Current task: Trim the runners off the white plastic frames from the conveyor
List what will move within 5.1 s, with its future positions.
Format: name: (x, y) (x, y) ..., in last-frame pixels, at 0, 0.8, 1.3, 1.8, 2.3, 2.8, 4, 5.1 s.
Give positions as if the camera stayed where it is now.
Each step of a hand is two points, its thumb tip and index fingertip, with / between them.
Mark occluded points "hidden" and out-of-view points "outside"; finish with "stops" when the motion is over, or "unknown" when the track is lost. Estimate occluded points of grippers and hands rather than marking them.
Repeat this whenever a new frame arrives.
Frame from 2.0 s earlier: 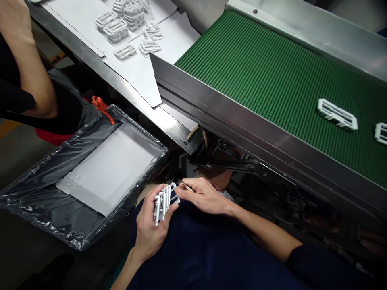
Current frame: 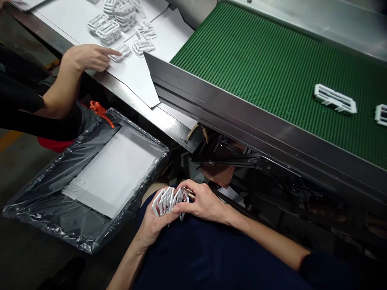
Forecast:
stack of white plastic frames: (170, 201) (184, 199) (184, 201) (183, 201) (184, 203) (182, 202) (185, 199) (184, 194)
cutters with beige handles: (190, 194) (201, 197) (238, 206) (240, 209) (240, 209) (237, 207) (201, 197) (236, 207)
left hand: (177, 209)/(173, 190) (193, 209)/(185, 189) (191, 210)/(185, 192) (190, 210)/(184, 192) (191, 211)/(185, 194) (190, 210)/(183, 193) (191, 207)/(188, 192) (189, 199)/(185, 186)
right hand: (174, 208)/(178, 193) (185, 211)/(189, 188) (189, 209)/(198, 198) (189, 210)/(198, 199) (188, 209)/(198, 200) (187, 209)/(197, 201) (187, 203)/(187, 191) (185, 203)/(196, 199)

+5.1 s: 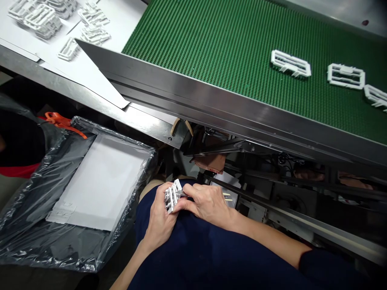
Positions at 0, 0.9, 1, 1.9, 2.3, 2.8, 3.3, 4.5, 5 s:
stack of white plastic frames: (173, 196) (175, 194) (175, 194) (175, 193) (175, 194) (172, 199) (171, 206) (185, 196) hidden
cutters with beige handles: (226, 197) (227, 195) (227, 196) (225, 199) (226, 200) (194, 190) (196, 197) hidden hidden
left hand: (180, 199)/(173, 187) (180, 197)/(175, 186) (181, 197)/(175, 186) (181, 196)/(176, 187) (181, 198)/(176, 188) (184, 208)/(175, 188) (182, 214)/(175, 195) (192, 196)/(190, 180) unknown
right hand: (174, 206)/(187, 197) (175, 204)/(188, 194) (175, 203)/(188, 194) (172, 211)/(186, 196) (172, 211)/(187, 199) (178, 207)/(177, 186) (180, 215)/(175, 191) (189, 215)/(184, 191) unknown

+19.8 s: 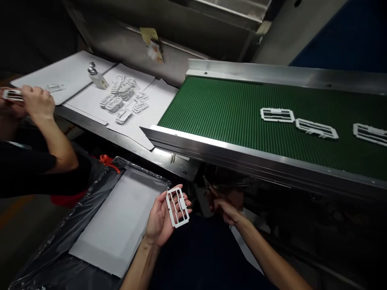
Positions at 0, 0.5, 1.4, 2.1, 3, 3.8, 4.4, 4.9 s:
cutters with beige handles: (212, 191) (220, 202) (222, 211) (216, 218) (221, 227) (224, 227) (228, 220) (239, 216)
white plastic frame: (177, 207) (197, 205) (199, 217) (198, 225) (205, 245) (207, 245) (206, 242) (205, 226)
left hand: (169, 192)/(181, 185) (188, 194)/(198, 187) (193, 202)/(191, 204) (194, 211)/(191, 214) (205, 227)/(202, 234) (209, 227)/(206, 232) (211, 221)/(209, 223) (206, 204)/(220, 209)
right hand: (211, 199)/(207, 197) (210, 214)/(213, 209) (213, 224)/(215, 217) (208, 231)/(210, 223) (239, 234)/(227, 220) (246, 234)/(235, 222) (240, 224)/(240, 221) (244, 224)/(241, 215)

